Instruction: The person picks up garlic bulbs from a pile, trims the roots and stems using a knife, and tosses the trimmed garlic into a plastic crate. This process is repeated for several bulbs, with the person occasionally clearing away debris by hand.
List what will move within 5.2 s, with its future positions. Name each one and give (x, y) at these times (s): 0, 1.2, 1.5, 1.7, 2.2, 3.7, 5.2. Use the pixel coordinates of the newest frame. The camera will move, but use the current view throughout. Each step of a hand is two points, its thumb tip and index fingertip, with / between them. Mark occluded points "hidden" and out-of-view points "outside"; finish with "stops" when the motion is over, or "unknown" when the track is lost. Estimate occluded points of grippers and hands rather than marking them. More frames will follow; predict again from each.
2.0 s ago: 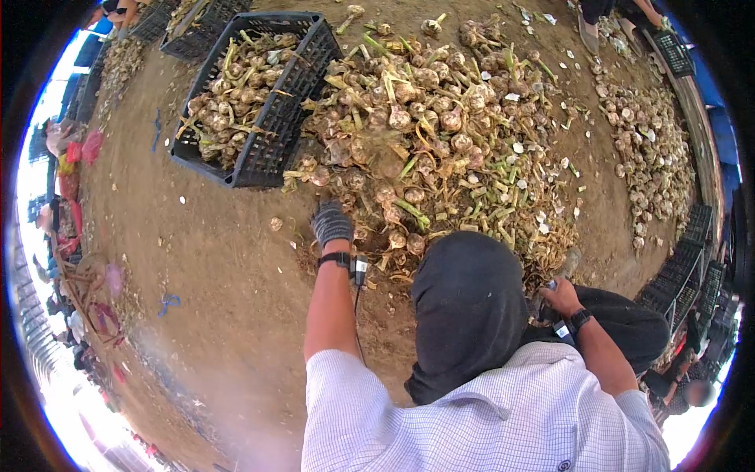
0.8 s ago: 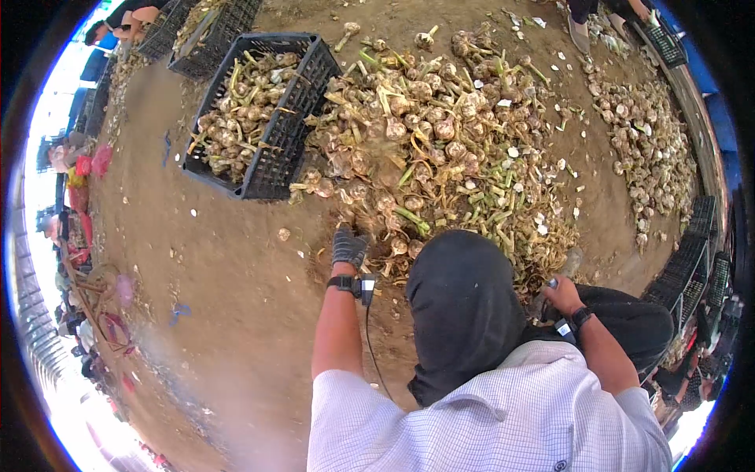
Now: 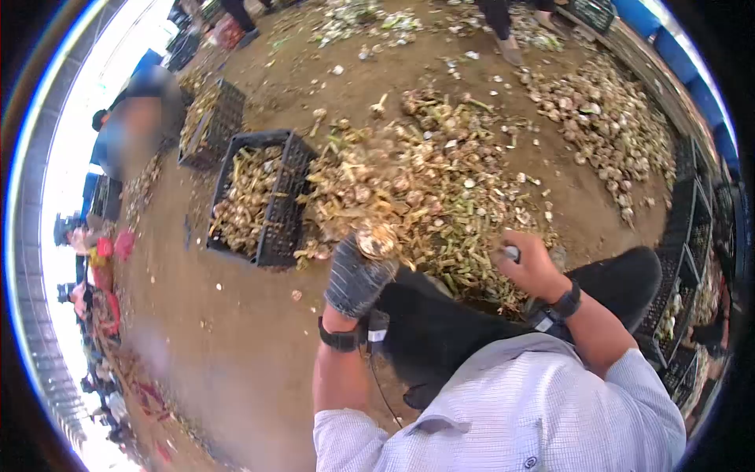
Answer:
broad-bladed knife: (508, 251) (523, 234) (509, 266) (508, 271) (526, 242) (511, 235) (530, 226)
garlic bulb: (377, 242) (507, 264) (498, 266) (493, 267) (479, 269) (307, 256) (516, 259)
left hand: (403, 264)/(394, 242) (508, 281)/(498, 252) (489, 277)/(487, 265) (490, 273)/(492, 263) (486, 290)/(483, 268) (321, 267)/(313, 255) (504, 280)/(492, 257)
right hand: (496, 258)/(503, 256) (520, 275)/(524, 263) (523, 279)/(536, 265) (528, 286)/(536, 273) (532, 265)/(538, 271) (515, 253)/(521, 251) (517, 268)/(523, 255)

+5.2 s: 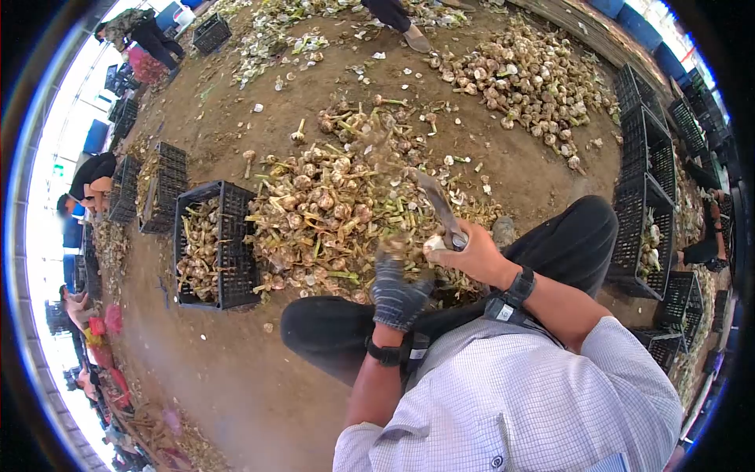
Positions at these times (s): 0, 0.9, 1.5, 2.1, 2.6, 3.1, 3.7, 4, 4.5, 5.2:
broad-bladed knife: (441, 210) (445, 213) (574, 136) (494, 180) (481, 186) (469, 250) (482, 226) (480, 190) (457, 238) (468, 196)
garlic bulb: hidden hidden hidden (397, 214) (456, 227) (443, 236) (440, 237) (464, 242) (447, 261) (463, 239)
left hand: (432, 269)/(414, 249) (439, 271)/(432, 261) (350, 220)/(340, 232) (392, 252)/(392, 248) (477, 246)/(462, 220) (459, 259)/(456, 240) (461, 259)/(447, 234) (481, 263)/(466, 233) (444, 264)/(444, 239) (474, 248)/(463, 234)
right hand: (433, 255)/(444, 240) (445, 245)/(454, 245) (553, 149)/(555, 156) (485, 203)/(484, 210) (482, 221)/(476, 213) (495, 257)/(499, 242) (483, 231)/(490, 233) (473, 236)/(469, 221) (473, 252)/(482, 238) (468, 224)/(471, 221)

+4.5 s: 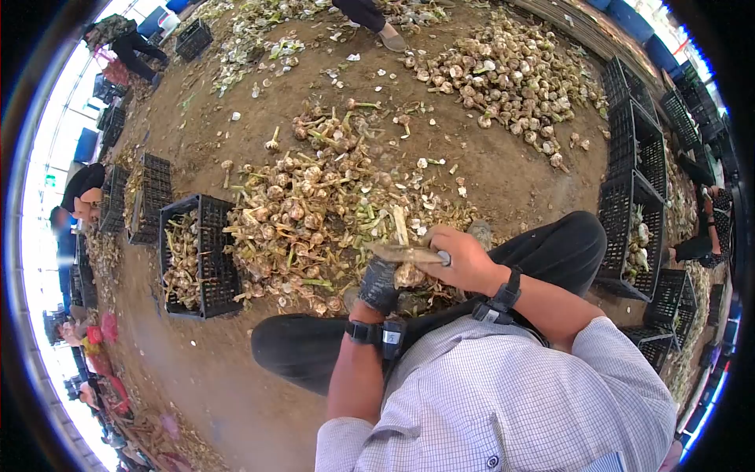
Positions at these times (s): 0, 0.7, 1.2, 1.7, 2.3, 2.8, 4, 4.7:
broad-bladed knife: (409, 254) (428, 207) (552, 136) (460, 188) (408, 247) (401, 260) (410, 279) (412, 262)
garlic bulb: (408, 273) (424, 251) hidden hidden hidden hidden hidden hidden
garlic bulb: hidden hidden hidden (319, 229) (397, 278) (404, 275) (399, 262) (394, 274)
left hand: (405, 276)/(405, 251) (435, 260)/(425, 245) (325, 226)/(308, 234) (322, 222)/(316, 227) (395, 283)/(401, 258) (403, 266)/(411, 261) (415, 283)/(414, 270) (406, 277)/(400, 269)
right hand: (427, 268)/(436, 253) (426, 237)/(432, 232) (531, 152)/(533, 162) (458, 211)/(463, 217) (430, 257)/(434, 251) (412, 280)/(417, 259) (443, 283)/(445, 263) (439, 271)/(443, 260)

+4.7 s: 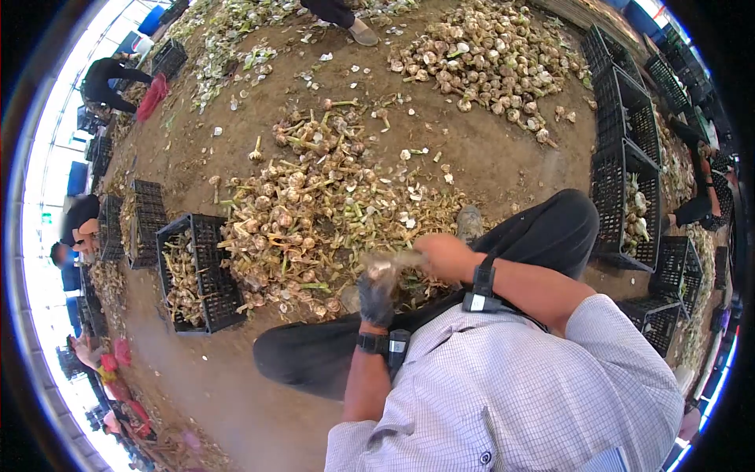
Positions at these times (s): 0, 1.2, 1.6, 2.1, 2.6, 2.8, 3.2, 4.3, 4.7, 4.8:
broad-bladed knife: (399, 258) (457, 165) (439, 190) (415, 210) (403, 243) (395, 231) (372, 258) (361, 295) (367, 293) (370, 293)
garlic bulb: hidden hidden hidden (395, 248) (374, 290) (364, 283) (377, 265) (364, 271) (359, 273) (357, 276)
left hand: (393, 275)/(387, 267) (297, 221)/(281, 219) (295, 219)/(276, 214) (392, 249)/(390, 229) (379, 282)/(384, 268) (363, 274)/(367, 257) (375, 285)/(376, 266) (387, 290)/(370, 269) (385, 295)/(372, 274) (379, 294)/(373, 278)
right hand: (427, 265)/(429, 253) (449, 188)/(457, 193) (442, 204)/(447, 207) (424, 247)/(417, 246) (429, 254)/(431, 246) (414, 250)/(423, 244) (375, 281)/(380, 262) (389, 292)/(390, 276) stops

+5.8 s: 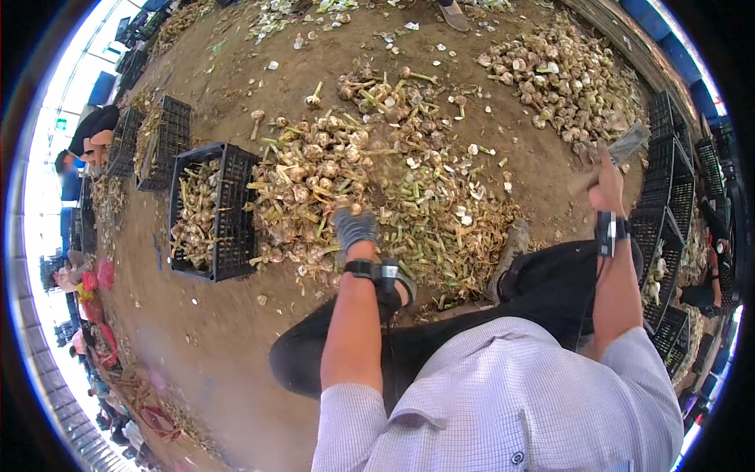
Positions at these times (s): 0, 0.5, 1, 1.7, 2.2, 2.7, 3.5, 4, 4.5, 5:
broad-bladed knife: (616, 153) (534, 180) (516, 185) (501, 188) (499, 183) (493, 192) (481, 198) (490, 218) (488, 185) (493, 258)
handful of garlic scraps: hidden hidden hidden (349, 198) (340, 208) (187, 231) hidden hidden hidden hidden
left hand: (364, 210)/(351, 212) (330, 223)/(320, 234) (331, 197)/(317, 214) (359, 210)/(344, 200) (347, 231)/(350, 209) (167, 222)/(180, 221) (316, 230)/(303, 219) (349, 211)/(325, 207) (469, 241)/(462, 203) (472, 279)/(470, 257)
right hand: (597, 146)/(590, 147) (517, 206)/(519, 205) (505, 210)/(507, 209) (495, 213)/(500, 212) (494, 209)/(500, 209) (489, 220)/(494, 217) (481, 224)/(489, 223) (477, 224)/(489, 223) (482, 222)/(476, 222) (489, 272)/(491, 259)

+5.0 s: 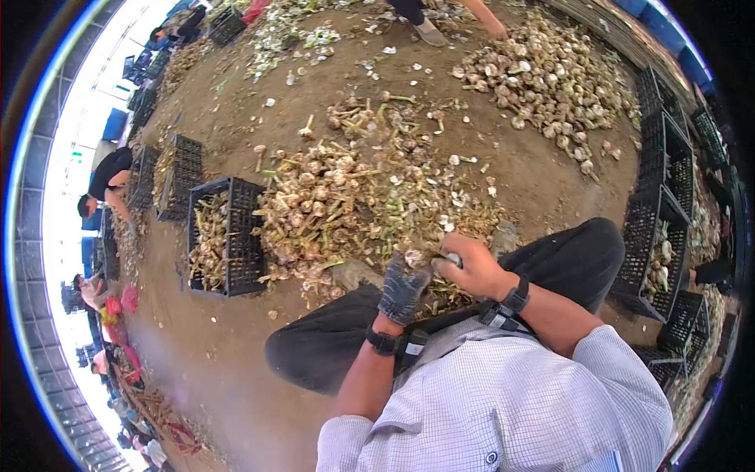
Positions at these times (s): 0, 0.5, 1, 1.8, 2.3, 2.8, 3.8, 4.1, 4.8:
broad-bladed knife: (444, 254) (422, 267) (425, 254) (402, 265) (461, 250) (463, 233) (441, 217) (445, 211) (443, 241)
garlic bulb: (415, 256) (417, 256) (407, 272) (427, 267) (396, 285) hidden hidden hidden hidden
garlic bulb with green stem: hidden hidden hidden hidden hidden hidden (437, 265) (433, 257) (401, 276)
left hand: (432, 277)/(429, 257) (428, 283)/(433, 267) (420, 282)/(418, 269) (436, 282)/(432, 265) (392, 262)/(404, 259) (435, 187)/(414, 162) (409, 229)/(408, 219) (426, 242)/(429, 238) (396, 260)/(396, 256)
right hand: (439, 267)/(444, 255) (450, 278)/(453, 264) (451, 269)/(453, 262) (424, 277)/(432, 259) (462, 262)/(472, 254) (467, 248)/(478, 251) (440, 245)/(440, 249) (439, 245)/(439, 242) (450, 260)/(461, 255)

